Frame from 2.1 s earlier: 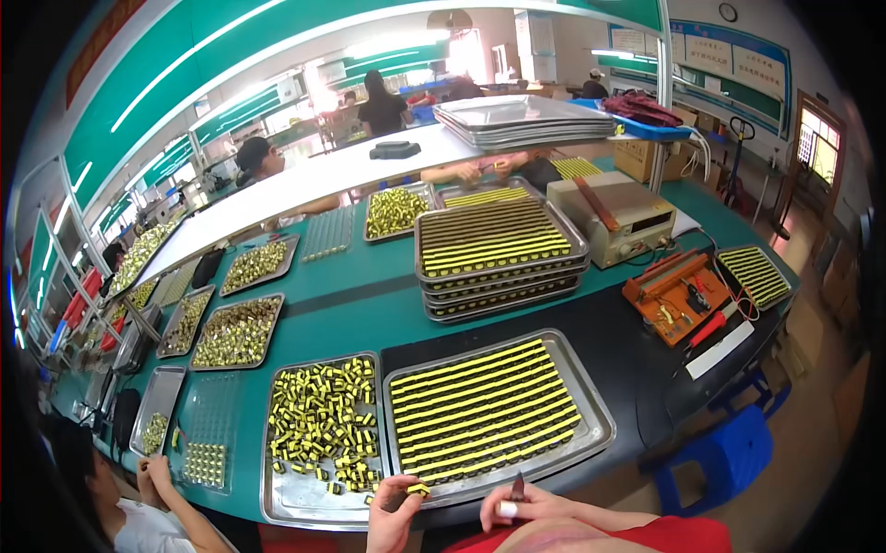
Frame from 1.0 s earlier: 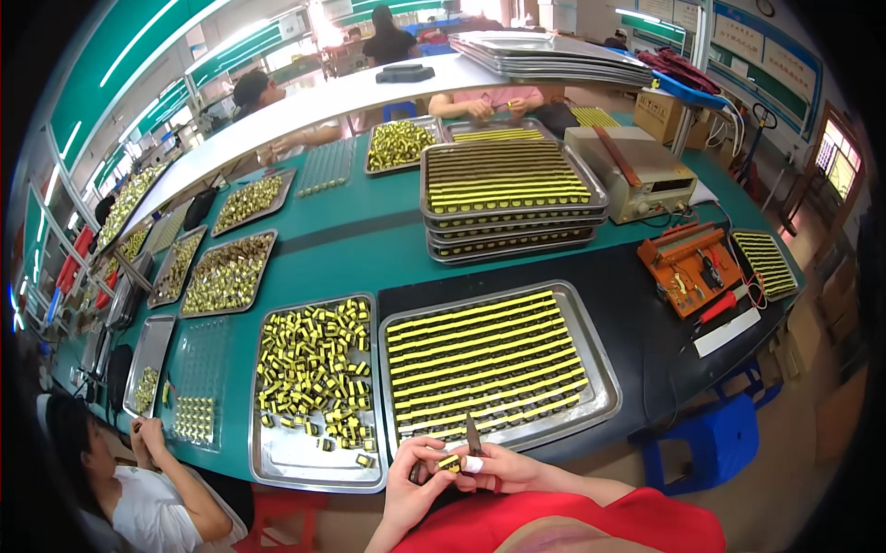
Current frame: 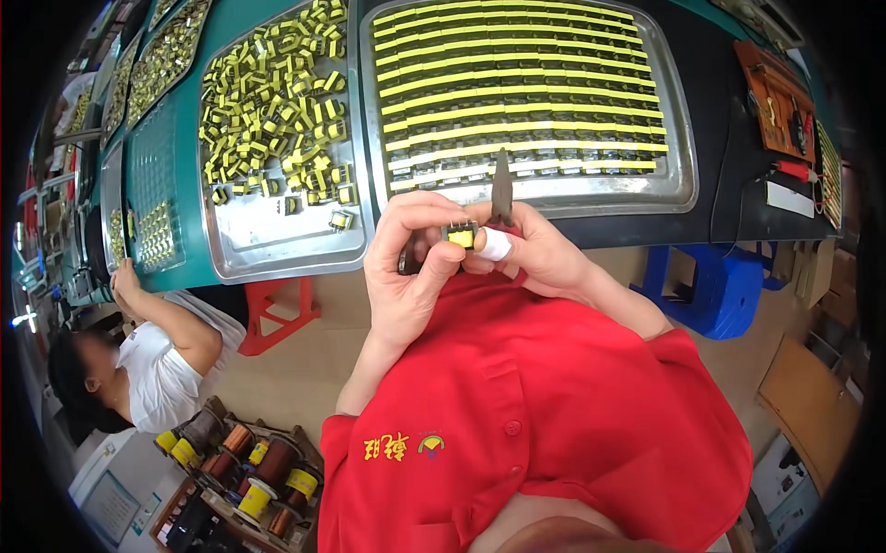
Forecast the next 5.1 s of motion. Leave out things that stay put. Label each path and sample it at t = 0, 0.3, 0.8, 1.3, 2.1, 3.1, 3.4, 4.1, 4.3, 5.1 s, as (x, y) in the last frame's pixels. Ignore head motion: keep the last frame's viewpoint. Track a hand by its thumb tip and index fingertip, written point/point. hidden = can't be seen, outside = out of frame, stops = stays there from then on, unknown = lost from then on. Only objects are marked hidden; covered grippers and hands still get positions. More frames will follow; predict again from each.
red-handled flat-nose pliers: (501, 196) (508, 192) (503, 232) (503, 229) (552, 219) (460, 306) (478, 272) (465, 276) (496, 312) (498, 195)
dark square metal plate: (410, 256) (409, 256) (416, 252) (417, 249) (392, 250) (412, 259) (414, 252) (424, 244) (424, 255) (425, 298)
small yellow and black transformer: (461, 235) (465, 234) (471, 231) (469, 234) (480, 255) (439, 262) (441, 257) (441, 257) (452, 276) (476, 261)
left hand: (455, 246)/(450, 218) (458, 241)/(459, 217) (471, 257)/(450, 215) (457, 240)/(454, 211) (304, 211)/(384, 163) (314, 254)/(408, 146) (311, 254)/(393, 140) (365, 209)/(419, 149) (426, 230)/(444, 176) (479, 269)/(487, 235)
right hand: (470, 235)/(461, 247) (475, 242)/(452, 226) (485, 241)/(496, 216) (490, 242)/(496, 220) (488, 283)/(483, 232) (463, 262)/(440, 245) (465, 264)/(444, 237) (457, 262)/(443, 237) (462, 269)/(456, 256) (506, 245)/(458, 232)

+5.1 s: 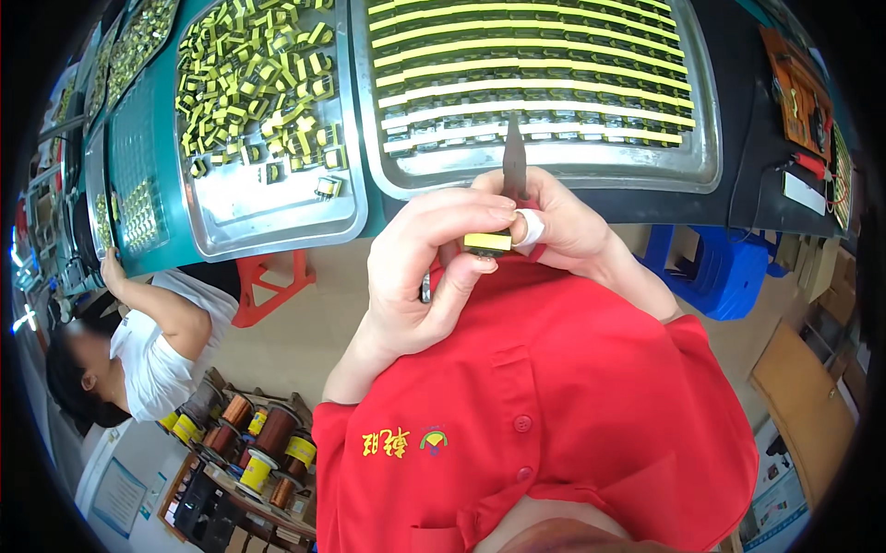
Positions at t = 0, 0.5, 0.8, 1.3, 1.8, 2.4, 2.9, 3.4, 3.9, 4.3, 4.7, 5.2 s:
red-handled flat-nose pliers: (514, 166) (517, 160) (557, 157) (517, 220) (471, 267) (465, 316) (564, 311) (604, 199) (573, 203) (574, 278) (696, 191) (694, 160)
dark square metal plate: (426, 286) (425, 282) (373, 241) (406, 239) (399, 236) (412, 224) (322, 240) (443, 230) (431, 226) (460, 230) (441, 223) (425, 219)
small yellow and black transformer: (486, 243) (480, 241) (494, 223) (454, 228) (437, 231) (469, 230) (498, 230) (523, 209) (495, 202) (519, 210) (653, 151) (677, 143)
left hand: (489, 252)/(501, 214) (479, 241)/(497, 215) (309, 254)/(375, 138) (286, 189)/(413, 98) (294, 227)/(409, 107) (403, 239)/(365, 149) (231, 226)/(252, 152) (489, 215)/(496, 178) (484, 223)/(468, 175) (509, 227)/(511, 179) (474, 218)/(475, 147) (462, 217)/(462, 163)
right hand: (525, 228)/(464, 206) (511, 231)/(462, 205) (508, 253)/(484, 196) (480, 244)/(459, 209) (459, 240)/(436, 212) (453, 250)/(444, 240) (517, 268)/(517, 237) (507, 257)/(532, 185) (513, 215)/(514, 178) (544, 206)/(553, 194) (669, 167)/(683, 145) (698, 173)/(699, 137)

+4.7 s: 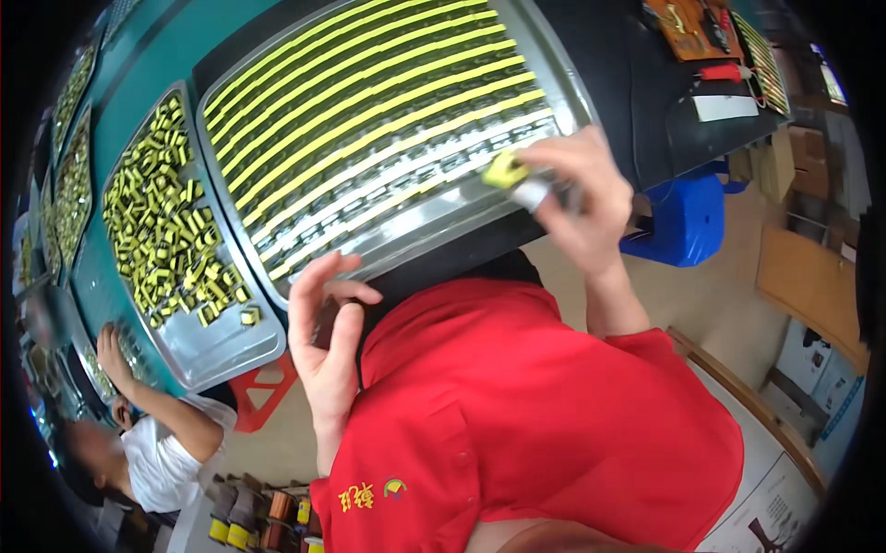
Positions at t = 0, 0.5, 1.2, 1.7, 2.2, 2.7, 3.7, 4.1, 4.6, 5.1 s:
red-handled flat-nose pliers: (565, 191) (576, 145) (593, 147) (349, 340) (372, 285) (383, 295) (375, 371) (387, 357) (383, 332) (319, 297)
dark square metal plate: (324, 325) (312, 325) (291, 344) (278, 355) (305, 335) (311, 333) (294, 345) (284, 346) (307, 349) (239, 361)
small yellow and black transformer: (504, 170) (552, 135) stops
small yellow and black transformer: (251, 317) (251, 317) (258, 303) (299, 326) (334, 309) (337, 320) (335, 325) (334, 327) (341, 330) (303, 278)
left hand: (352, 309)/(330, 250) (342, 312)/(326, 267) (274, 312)/(244, 302) (312, 340)/(260, 295) (351, 326)/(291, 257) (222, 322)/(273, 234) (297, 335)/(262, 271) (278, 351)/(242, 304) (342, 336)/(294, 288) (243, 334)/(200, 328)
right hand: (530, 177)/(526, 153) (587, 154)/(569, 120) (564, 144)/(551, 124) (356, 319)/(309, 304) (386, 296)/(331, 287) (381, 309)/(333, 303) (361, 332)/(328, 334) (375, 321)/(338, 318) (376, 323)/(348, 308) (351, 280)/(310, 272)

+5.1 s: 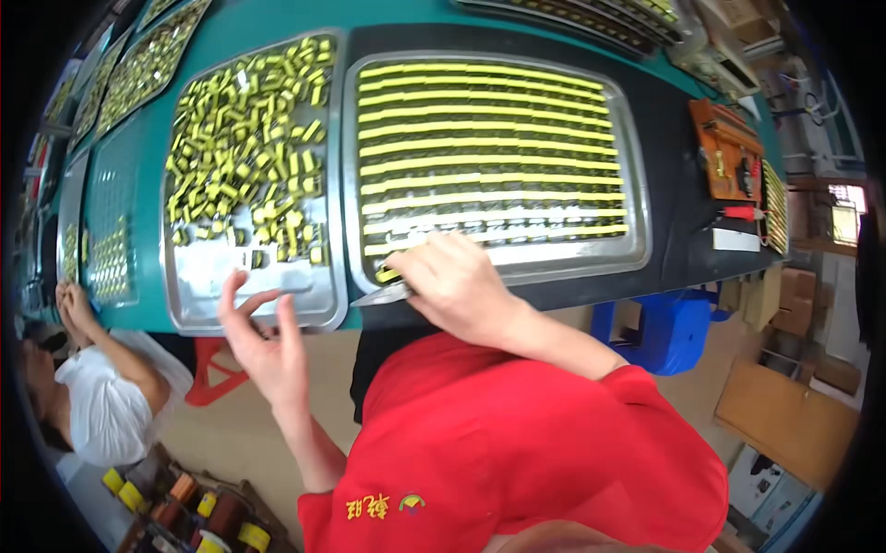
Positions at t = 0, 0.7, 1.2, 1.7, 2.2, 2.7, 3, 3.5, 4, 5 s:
red-handled flat-nose pliers: (388, 294) (405, 285) (389, 289) (446, 292) (466, 267) (443, 319) (429, 367) (495, 356) (468, 303) (435, 300)
dark square metal plate: (266, 326) (256, 277) (289, 328) (320, 331) (340, 341) (360, 342) (357, 355) (293, 337) (372, 325) hidden
small yellow and black transformer: (256, 259) (264, 258) (313, 304) (349, 305) (410, 328) (389, 335) (384, 349) (426, 335) (425, 298) (413, 268)
left hand: (282, 301)/(238, 273) (274, 265)/(252, 254) (321, 314)/(303, 275) (348, 320)/(326, 257) (301, 316)/(318, 239) (261, 310)/(344, 227) (266, 357)/(352, 231) (298, 327)/(272, 263) (403, 305)/(383, 268) (292, 265)/(267, 255)
right hand: (420, 291)/(397, 266) (433, 271)/(401, 260) (423, 279)/(397, 267) (429, 305)/(410, 279) (428, 344)/(407, 307) (412, 338)/(396, 314) (408, 342)/(393, 324) (429, 339)/(430, 318) (458, 302)/(437, 281) (463, 283)/(432, 272)

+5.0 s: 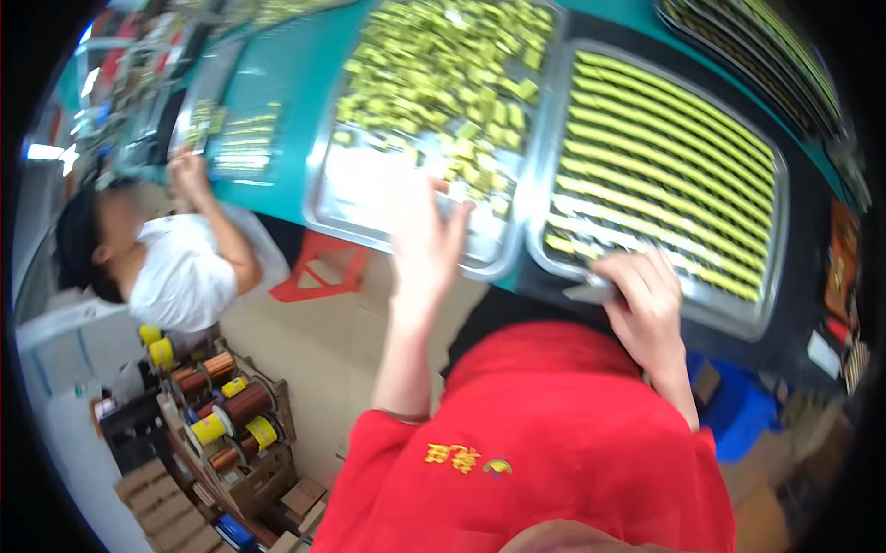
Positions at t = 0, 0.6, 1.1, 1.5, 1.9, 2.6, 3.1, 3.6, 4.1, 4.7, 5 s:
red-handled flat-nose pliers: (591, 293) (584, 311) (612, 310) (634, 300) (636, 305) (620, 316) (596, 343) (564, 346) (620, 362) (601, 284) (613, 282)
dark square metal plate: hidden (534, 280) (547, 281) (546, 286) (545, 291) (544, 299) (546, 301) (553, 301) (552, 305) (548, 281) (457, 243)
small yellow and black transformer: hidden (567, 272) (598, 271) (602, 283) (603, 296) (573, 306) (565, 308) (556, 312) (598, 311) (603, 259) (601, 252)
left hand: (462, 208)/(441, 189) (570, 288)/(570, 252) (591, 286)/(586, 256) (588, 279)/(587, 271) (584, 289)/(584, 288) (473, 217)/(577, 198) (465, 239)/(586, 203) (522, 266)/(588, 212) (590, 311)/(586, 247) (570, 267)/(575, 242) (482, 229)/(478, 204)
right hand: (618, 289)/(603, 267) (586, 296)/(588, 264) (598, 291)/(607, 258) (608, 294)/(611, 271) (608, 309)/(612, 286) (580, 321)/(580, 291) (577, 314)/(578, 288) (567, 323)/(567, 298) (601, 323)/(610, 303) (624, 287)/(617, 258) (622, 282)/(615, 258)

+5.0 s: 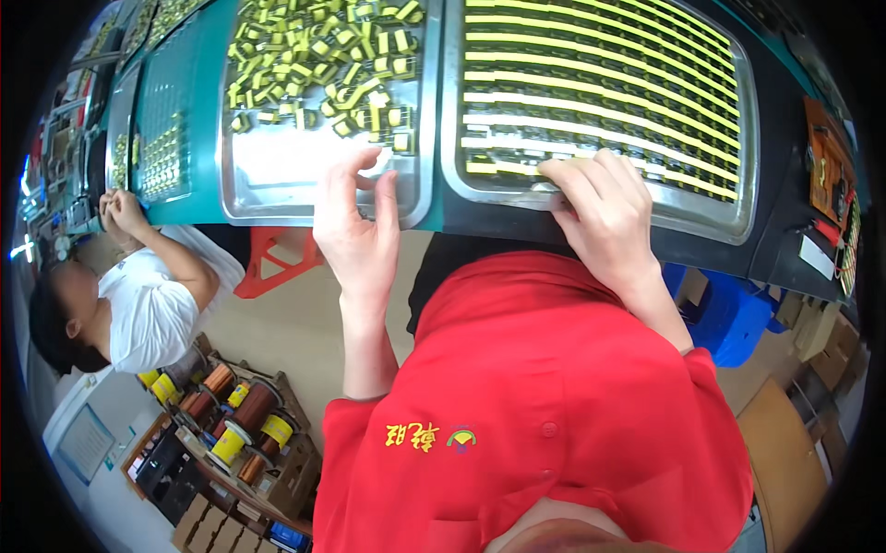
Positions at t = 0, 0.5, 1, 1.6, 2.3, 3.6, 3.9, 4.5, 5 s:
red-handled flat-nose pliers: (556, 202) (570, 207) (533, 256) (558, 242) (555, 258) (584, 288) (604, 254) (584, 206) (591, 219)
dark square metal plate: (365, 202) (406, 215) (456, 233) (470, 245) (467, 255) (482, 248) (489, 249) (335, 200) (334, 184)
small yellow and black transformer: (401, 141) (404, 172) (508, 231) (524, 232) (505, 249) (542, 247) (571, 222) (570, 177) (567, 177)
small yellow and black transformer: (377, 137) (377, 137) (377, 137) (377, 137) (377, 137) (377, 137) (377, 137) (377, 137) (356, 154)
left hand: (390, 178)/(376, 153) (414, 182)/(399, 159) (504, 248)/(497, 206) (520, 249)/(504, 168) (374, 191)/(482, 129) (534, 256)/(521, 185) (530, 237)/(528, 199) (359, 177)/(332, 142) (364, 168)/(342, 149)
right hand: (569, 200)/(551, 174) (594, 205)/(577, 180) (526, 235)/(520, 199) (559, 244)/(532, 211) (533, 255)/(508, 228) (558, 266)/(567, 229) (590, 236)/(593, 212) (607, 204)/(588, 175) (616, 215)/(597, 186)

